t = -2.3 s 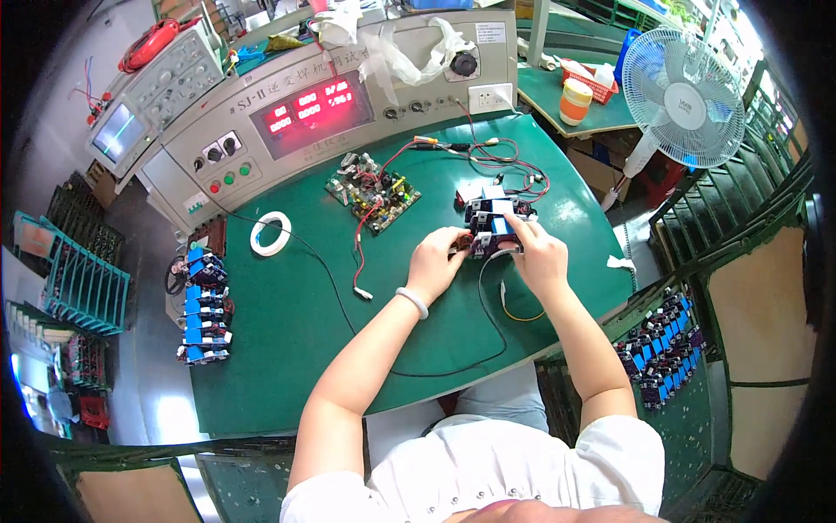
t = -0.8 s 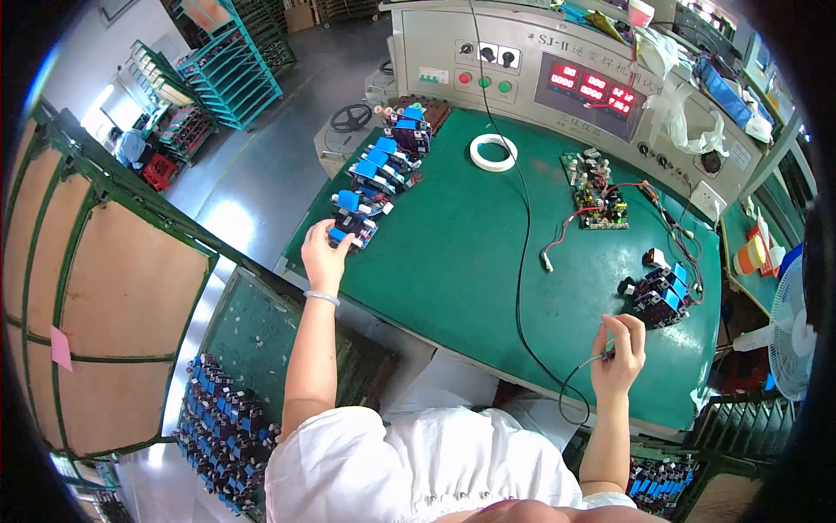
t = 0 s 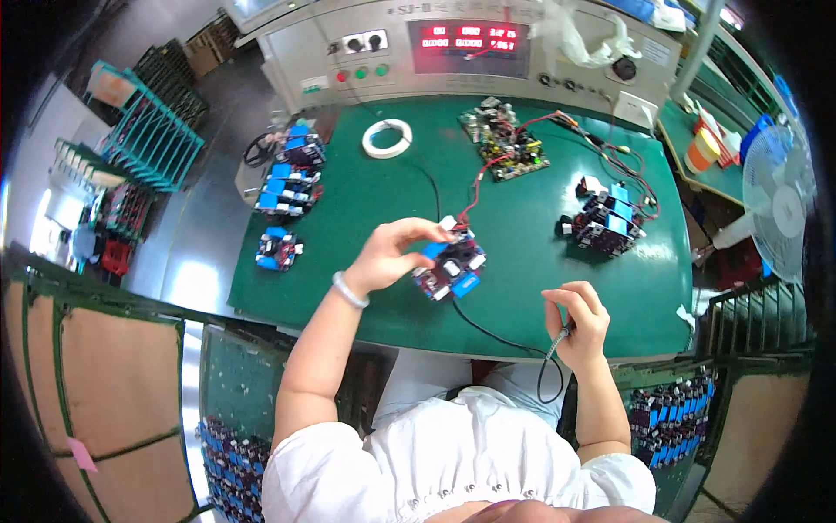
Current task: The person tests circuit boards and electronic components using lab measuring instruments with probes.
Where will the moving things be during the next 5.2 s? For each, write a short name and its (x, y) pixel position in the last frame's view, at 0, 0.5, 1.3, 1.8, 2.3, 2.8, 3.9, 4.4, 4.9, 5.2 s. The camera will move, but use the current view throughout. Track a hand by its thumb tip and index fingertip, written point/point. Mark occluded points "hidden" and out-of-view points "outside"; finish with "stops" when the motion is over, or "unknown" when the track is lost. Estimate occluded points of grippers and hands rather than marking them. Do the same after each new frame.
circuit board with blue capacitors: (449, 265) (498, 262) (492, 257) (491, 260) (491, 261) (491, 260) (497, 258) (495, 258) (495, 253) (496, 249)
gray oscilloscope probe with yellow ground lead: (566, 329) (566, 280) (531, 255) (535, 256) (539, 254) (535, 248) (569, 264) (549, 280) stops
red power lead with white connector: (473, 196) (473, 196) (482, 198) (490, 200) (488, 200) (488, 199) stops
left hand: (430, 269)/(443, 243) (489, 258)/(517, 241) (474, 232)/(476, 224) (489, 240)/(491, 235) (489, 240)/(491, 235) (491, 242)/(498, 235) (459, 265)/(465, 258) (460, 297)/(477, 291) (458, 270)/(463, 263) (458, 268)/(465, 259)
right hand: (554, 306)/(552, 296) (552, 268)/(550, 254) (505, 256)/(512, 235) (507, 258)/(509, 240) (511, 257)/(511, 241) (503, 259)/(509, 229) (561, 253)/(533, 267) (550, 263)/(519, 275) (562, 263)/(526, 265) (561, 262)/(527, 259)

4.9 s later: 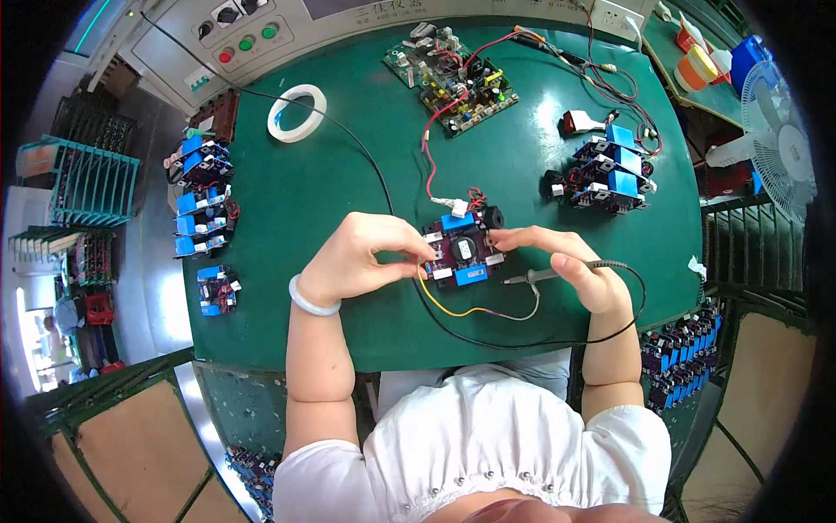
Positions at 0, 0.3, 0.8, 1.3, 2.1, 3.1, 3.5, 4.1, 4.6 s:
gray oscilloscope probe with yellow ground lead: (545, 273) (540, 268) (540, 258) (522, 255) (493, 282) (530, 238) (528, 229) (543, 229) (542, 229)
left hand: (418, 273)/(422, 265) (418, 272)/(423, 262) (409, 267)/(417, 266) (403, 267)/(409, 267) (394, 283)/(398, 278) (422, 268)/(424, 260) (423, 260)/(420, 252) (433, 259)/(432, 250) (433, 255)/(431, 248)
right hand: (558, 260)/(506, 251) (556, 253)/(506, 240) (557, 231)/(493, 226) (529, 235)/(471, 212) (501, 271)/(458, 231) (518, 237)/(516, 232) (507, 230)/(514, 228) (523, 224)/(529, 226) (527, 229)/(532, 232)

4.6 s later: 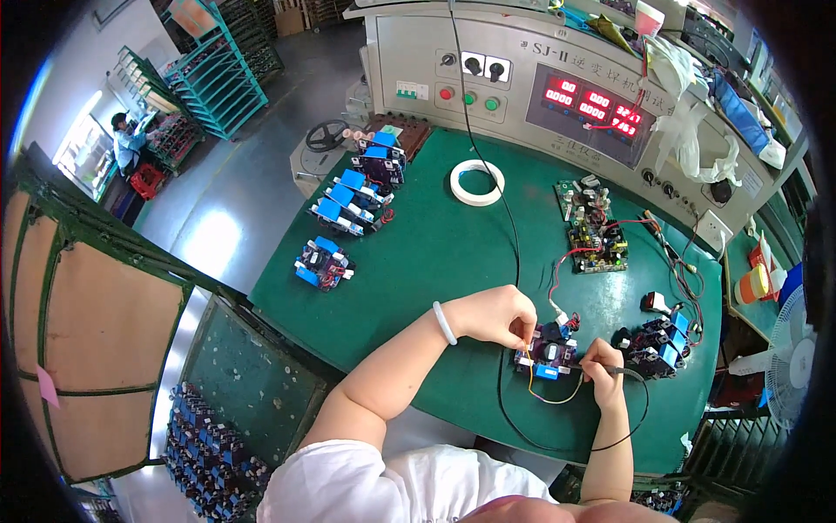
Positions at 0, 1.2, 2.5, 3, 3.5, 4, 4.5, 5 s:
gray oscilloscope probe with yellow ground lead: (598, 369) (555, 354) (557, 354) (557, 353) (566, 359) stops
right hand: (588, 364)/(589, 368) (540, 349)/(551, 351) (544, 346)/(554, 350) (544, 345)/(554, 350) (551, 345)/(562, 357) stops

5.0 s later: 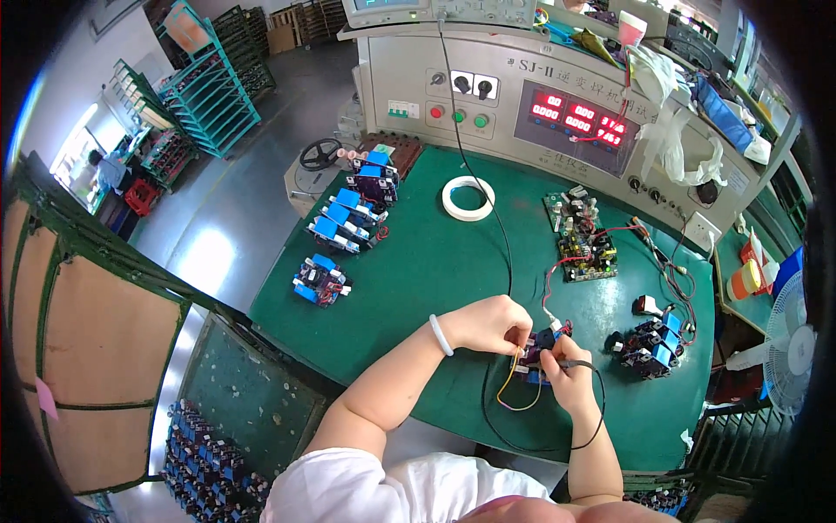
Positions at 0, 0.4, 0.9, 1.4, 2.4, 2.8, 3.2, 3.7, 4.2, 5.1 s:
circuit board with blue capacitors: (537, 357) (537, 357) (531, 356) (538, 356) (539, 350) (633, 396) (642, 384) (641, 376) stops
circuit board with blue capacitors: (320, 281) (320, 281) (320, 281) (320, 281) (320, 281) (320, 281) (320, 281) (320, 281) (320, 281) (349, 310)
gray oscilloscope probe with yellow ground lead: (558, 363) (590, 376) (546, 358) (580, 362) (543, 384) (635, 414) (652, 394) (645, 397) (644, 422) (596, 426)
red power lead with white connector: (546, 290) (546, 290) (551, 278) (538, 274) (542, 281) (539, 279) (539, 279) (543, 280) (550, 293) (550, 293)
left hand: (518, 356)/(517, 346) (485, 393)/(501, 382) (547, 304)/(546, 302) (510, 291)/(516, 284) (513, 308)/(514, 312) (507, 305)/(510, 310) (505, 305)/(510, 309) (508, 307)/(513, 311) (499, 300)/(510, 291) (351, 336)/(334, 299)
right hand: (543, 353)/(553, 362) (582, 373)/(563, 370) (533, 348)/(547, 319) (570, 352)/(578, 336) (533, 385)/(548, 363) (627, 410)/(650, 398) (646, 390)/(656, 378) (639, 387)/(660, 380) (645, 387)/(672, 375) (579, 404)/(598, 396)

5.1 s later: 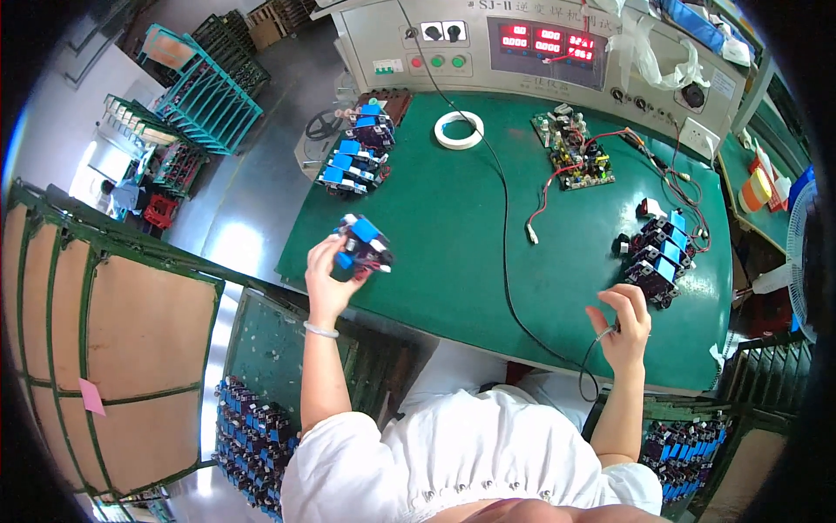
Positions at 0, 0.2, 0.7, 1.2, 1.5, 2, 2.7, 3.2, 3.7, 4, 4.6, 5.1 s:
circuit board with blue capacitors: (361, 248) (456, 263) (559, 279) (554, 255) (550, 250) (555, 257) (555, 256) (556, 255) (554, 255) (554, 255) (553, 254) (546, 251)
gray oscilloscope probe with yellow ground lead: (610, 329) (591, 326) (568, 312) (570, 278) (536, 272) (581, 273) (574, 255) (590, 233) (586, 238) (585, 239) (583, 243) (640, 285)
red power lead with white connector: (542, 204) (542, 204) (542, 204) (528, 192) (531, 192) (542, 198) (540, 197) (544, 176) (541, 178) (540, 177) (542, 187) (524, 189)
left hand: (367, 273)/(346, 240) (435, 293)/(451, 253) (540, 271)/(574, 251) (507, 235)/(515, 225) (514, 231)/(518, 227) (528, 244)/(539, 234) (529, 240)/(540, 228) (546, 210)/(555, 202) (542, 212)/(549, 207) (539, 211)/(546, 209) (541, 220)/(546, 214) (571, 336)/(602, 304)
right hand: (590, 309)/(606, 296) (574, 306)/(580, 293) (578, 312)/(577, 295) (559, 282)/(566, 258) (543, 275)/(533, 254) (559, 267)/(569, 250) (552, 247)/(562, 232) (564, 221)/(566, 219) (565, 226)/(566, 221) (568, 229)/(567, 222) (566, 234)/(564, 225) (671, 369)/(636, 327)

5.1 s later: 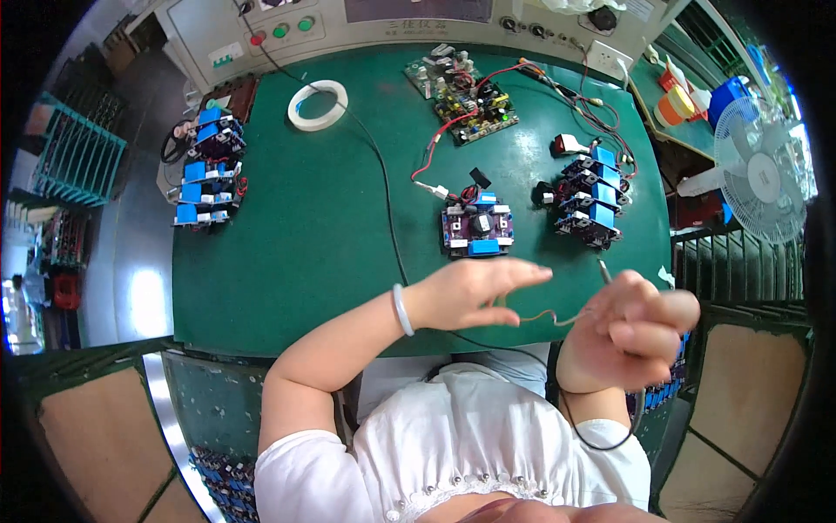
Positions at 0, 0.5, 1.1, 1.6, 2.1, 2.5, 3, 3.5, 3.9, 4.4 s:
gray oscilloscope probe with yellow ground lead: (610, 281) (604, 255) (519, 217) (522, 214) (519, 225) (519, 225) (527, 226) (527, 216) (535, 218) (529, 224)
left hand: (519, 319)/(547, 277) (450, 286)/(458, 287) (423, 239)/(438, 237) (403, 233)/(422, 228) (406, 236)/(425, 229) (419, 235)/(428, 228) (428, 237)/(431, 228) stops
right hand: (662, 383)/(612, 333) (677, 244)/(614, 220) (549, 183)/(504, 213) (558, 181)/(516, 209) (548, 193)/(500, 221) (495, 216)/(506, 224) (504, 215)/(516, 224) (505, 206)/(517, 214) (522, 199)/(527, 216) (520, 202)/(525, 225)

